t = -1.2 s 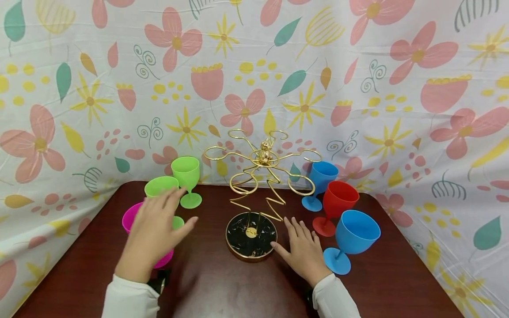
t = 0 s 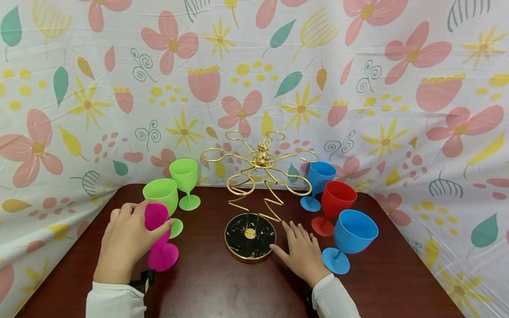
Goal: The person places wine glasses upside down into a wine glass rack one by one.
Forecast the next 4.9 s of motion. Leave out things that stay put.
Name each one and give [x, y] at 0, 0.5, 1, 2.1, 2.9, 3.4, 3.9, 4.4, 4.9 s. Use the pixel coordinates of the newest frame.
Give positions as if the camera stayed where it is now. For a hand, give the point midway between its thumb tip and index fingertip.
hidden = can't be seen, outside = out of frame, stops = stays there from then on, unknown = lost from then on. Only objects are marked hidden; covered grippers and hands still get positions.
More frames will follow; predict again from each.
pink plastic wine glass: [158, 233] [166, 232] [185, 230] [225, 236] [235, 242] [245, 248] [252, 255] [253, 257] [249, 255]
left hand: [170, 211] [177, 209] [189, 209] [210, 220] [220, 229] [234, 233] [257, 236] [261, 232] [257, 231]
right hand: [285, 234] [280, 249] [271, 264] [260, 231] [272, 224] [267, 223] [263, 227] [260, 232] [266, 225]

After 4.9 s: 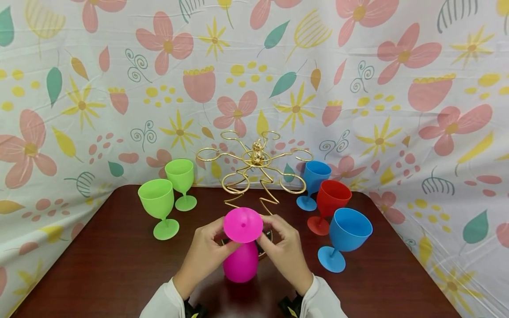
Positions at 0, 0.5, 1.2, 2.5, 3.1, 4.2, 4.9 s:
pink plastic wine glass: [242, 250] [229, 245] [215, 232] [230, 202] [235, 206] [234, 213] [233, 214]
left hand: [252, 230] [238, 223] [220, 214] [239, 178] [247, 186] [246, 194] [208, 179]
right hand: [261, 224] [311, 190] [307, 181] stops

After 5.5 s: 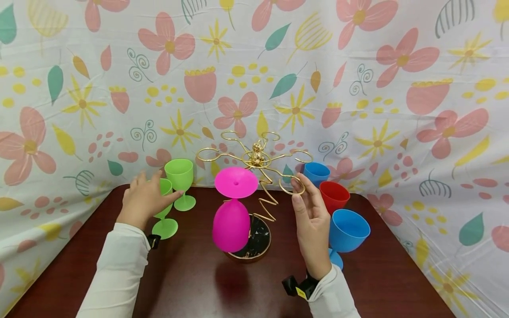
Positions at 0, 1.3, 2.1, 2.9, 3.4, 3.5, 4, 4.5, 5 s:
green plastic wine glass: [163, 207] [164, 210] [161, 228] [180, 252] [210, 269] [216, 273] [243, 276] [254, 273] [259, 276]
left hand: [179, 182] [176, 192] [166, 208] [177, 223] [204, 246] [208, 250] [237, 263] [250, 261] [259, 266]

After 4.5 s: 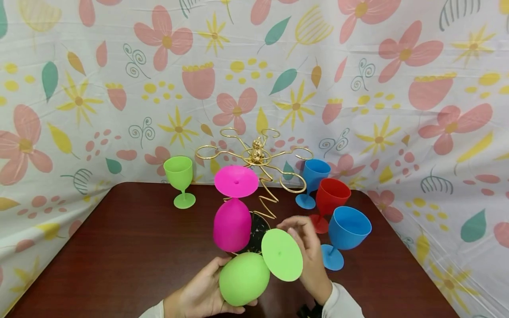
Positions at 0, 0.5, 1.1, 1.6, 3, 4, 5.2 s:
green plastic wine glass: [254, 272] [260, 275] [262, 271] [273, 251] [269, 212] [277, 211] [284, 213]
left hand: [251, 260] [259, 265] [257, 263] [224, 250] [209, 171] stops
right hand: [293, 226] [276, 261] [276, 250] [284, 232] [276, 194] [289, 194] [325, 166]

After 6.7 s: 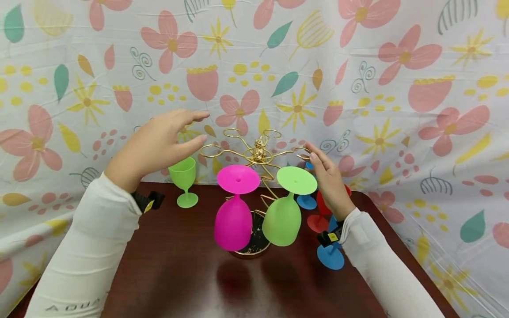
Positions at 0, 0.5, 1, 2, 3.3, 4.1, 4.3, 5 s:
gold wire wine glass rack with black base: [260, 190] [260, 190] [260, 191] [259, 190] [256, 174] stops
left hand: [216, 128] [251, 127] [267, 142] [267, 147] [266, 148] [275, 148] [274, 150] [274, 153]
right hand: [316, 148] [316, 148] [317, 149] [318, 149] [315, 179] [320, 168] [326, 158] [306, 141]

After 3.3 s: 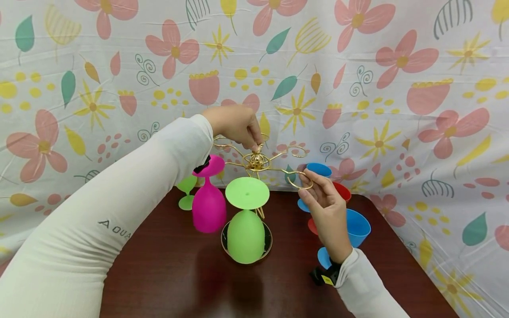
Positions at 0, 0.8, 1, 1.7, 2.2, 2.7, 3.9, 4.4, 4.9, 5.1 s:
gold wire wine glass rack with black base: [255, 175] [256, 174] [256, 174] [257, 175] [256, 177] [254, 192] [249, 195] stops
right hand: [313, 179] [317, 169] [324, 159] [305, 143] [305, 142] [309, 147] [316, 165] stops

